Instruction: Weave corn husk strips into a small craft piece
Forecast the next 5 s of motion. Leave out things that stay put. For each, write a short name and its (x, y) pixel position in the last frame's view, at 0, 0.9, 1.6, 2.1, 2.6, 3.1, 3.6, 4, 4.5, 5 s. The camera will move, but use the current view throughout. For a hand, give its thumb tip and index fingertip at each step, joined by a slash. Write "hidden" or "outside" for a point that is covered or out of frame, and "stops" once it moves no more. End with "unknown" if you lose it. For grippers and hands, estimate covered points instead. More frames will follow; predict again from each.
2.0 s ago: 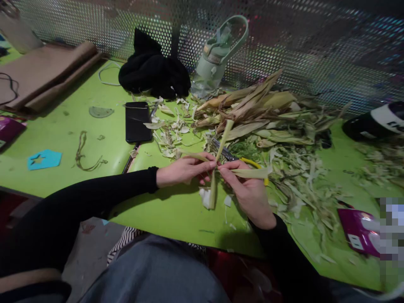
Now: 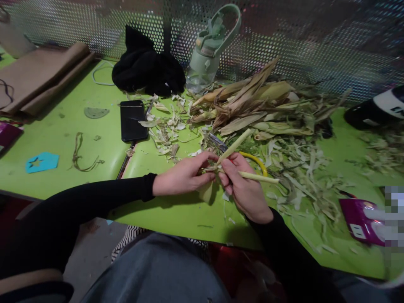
woven corn husk strips: (218, 168) (215, 172) (219, 179) (221, 166) (217, 167) (216, 169) (215, 171) (214, 171) (211, 153) (214, 164)
left hand: (215, 176)/(219, 165) (219, 171)/(213, 178) (216, 186)/(209, 188) (224, 167)/(220, 176) (222, 170)/(218, 165) (221, 168)/(218, 168) (227, 178)/(221, 169) (229, 177)/(216, 172) (206, 154)/(214, 155) (218, 168)/(215, 163)
right hand: (220, 158)/(219, 162) (226, 158)/(217, 160) (221, 162)/(226, 170) (242, 155)/(228, 162) (212, 177)/(226, 191) (210, 186)/(225, 197) (215, 185)/(230, 198) (221, 188)/(244, 200) (227, 162)/(220, 159) (216, 165)/(216, 170)

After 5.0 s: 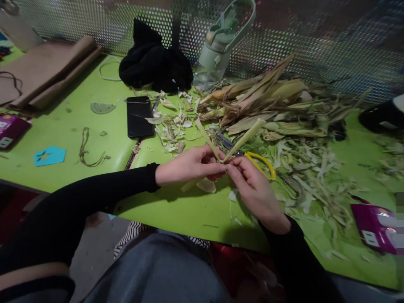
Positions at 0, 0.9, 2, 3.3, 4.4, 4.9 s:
left hand: (227, 167)/(224, 162) (220, 173)/(221, 176) (229, 169)/(232, 181) (223, 154)/(233, 155) (231, 163)/(229, 156) (232, 160)/(233, 157)
right hand: (225, 164)/(224, 170) (222, 162)/(220, 158) (230, 160)/(229, 167) (230, 168)/(224, 167) (230, 171)/(237, 174) (225, 176)/(232, 197)

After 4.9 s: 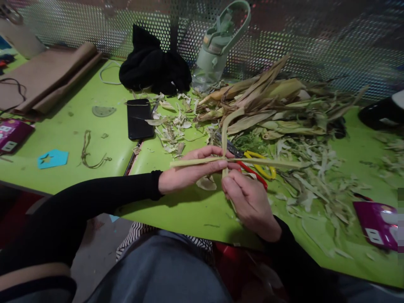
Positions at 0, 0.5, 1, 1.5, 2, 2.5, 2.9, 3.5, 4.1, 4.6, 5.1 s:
woven corn husk strips: (225, 160) (229, 173) (229, 157) (221, 158) (223, 161) (225, 159) (223, 161) (225, 152) (225, 164) (224, 163) (222, 159)
left hand: (231, 159)/(232, 157) (236, 174)/(239, 171) (223, 158)/(239, 151) (223, 160)/(227, 156) (231, 162)/(226, 165) (217, 159)/(231, 157) (224, 167)/(233, 160) (217, 161)/(231, 144) (226, 159)/(229, 156) (225, 168)/(233, 160) (220, 159)/(228, 155)
right hand: (225, 176)/(232, 195) (220, 192)/(229, 210) (232, 172)/(229, 176) (225, 168)/(225, 172) (232, 170)/(231, 183) (234, 164)/(231, 172) (233, 166)/(231, 173) (231, 169)/(230, 163) (216, 184)/(212, 178) (231, 169)/(233, 167) (234, 170)/(229, 164)

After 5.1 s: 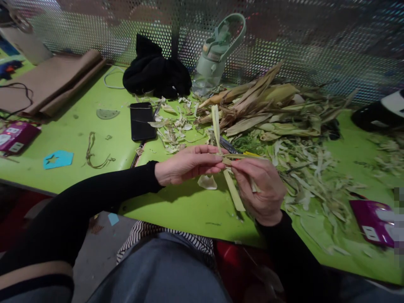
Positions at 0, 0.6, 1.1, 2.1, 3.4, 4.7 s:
woven corn husk strips: (222, 158) (222, 162) (222, 169) (220, 167) (221, 178) (219, 176)
left hand: (220, 159)/(227, 154) (223, 161)/(224, 157) (223, 178)/(225, 169) (223, 175)/(221, 172) (222, 175)/(222, 190) (223, 170)/(218, 180)
right hand: (233, 169)/(228, 163) (223, 177)/(219, 178) (224, 165)/(231, 165) (223, 172)/(221, 166) (229, 178)/(224, 177) (225, 177)/(220, 177)

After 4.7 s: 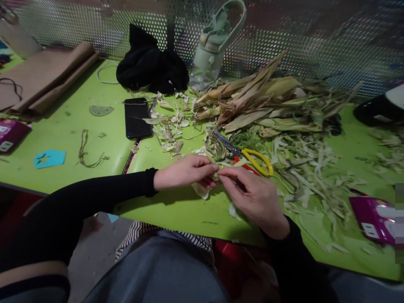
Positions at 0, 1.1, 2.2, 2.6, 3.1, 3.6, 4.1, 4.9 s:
left hand: (221, 167)/(216, 178) (216, 179)/(221, 174) (215, 177)/(220, 172) (216, 175)/(220, 170) (216, 176)/(220, 170) (217, 179)/(218, 176) (217, 175)/(220, 173) (217, 180)/(222, 174)

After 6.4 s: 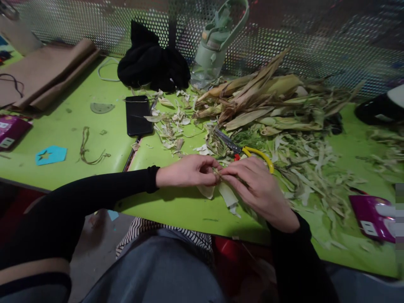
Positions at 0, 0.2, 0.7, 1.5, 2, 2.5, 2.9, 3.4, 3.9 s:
woven corn husk strips: (218, 174) (221, 179) (220, 176) (224, 173) (223, 182) (232, 177) (231, 171) (228, 134) (234, 147)
left hand: (218, 181)/(222, 175) (221, 178)/(222, 178) (219, 174)/(226, 177) (222, 175)/(226, 173) (225, 184)/(224, 187) (223, 178)/(229, 169) (221, 179)/(229, 168) (229, 140)/(232, 136) (232, 152)/(223, 157)
right hand: (224, 175)/(221, 175) (224, 179)/(221, 179) (221, 178)/(221, 180) (228, 174)/(225, 170) (226, 169)/(228, 172) (246, 160)/(242, 167) (246, 154)/(245, 163) (234, 122)/(233, 129) (248, 123)/(248, 134)

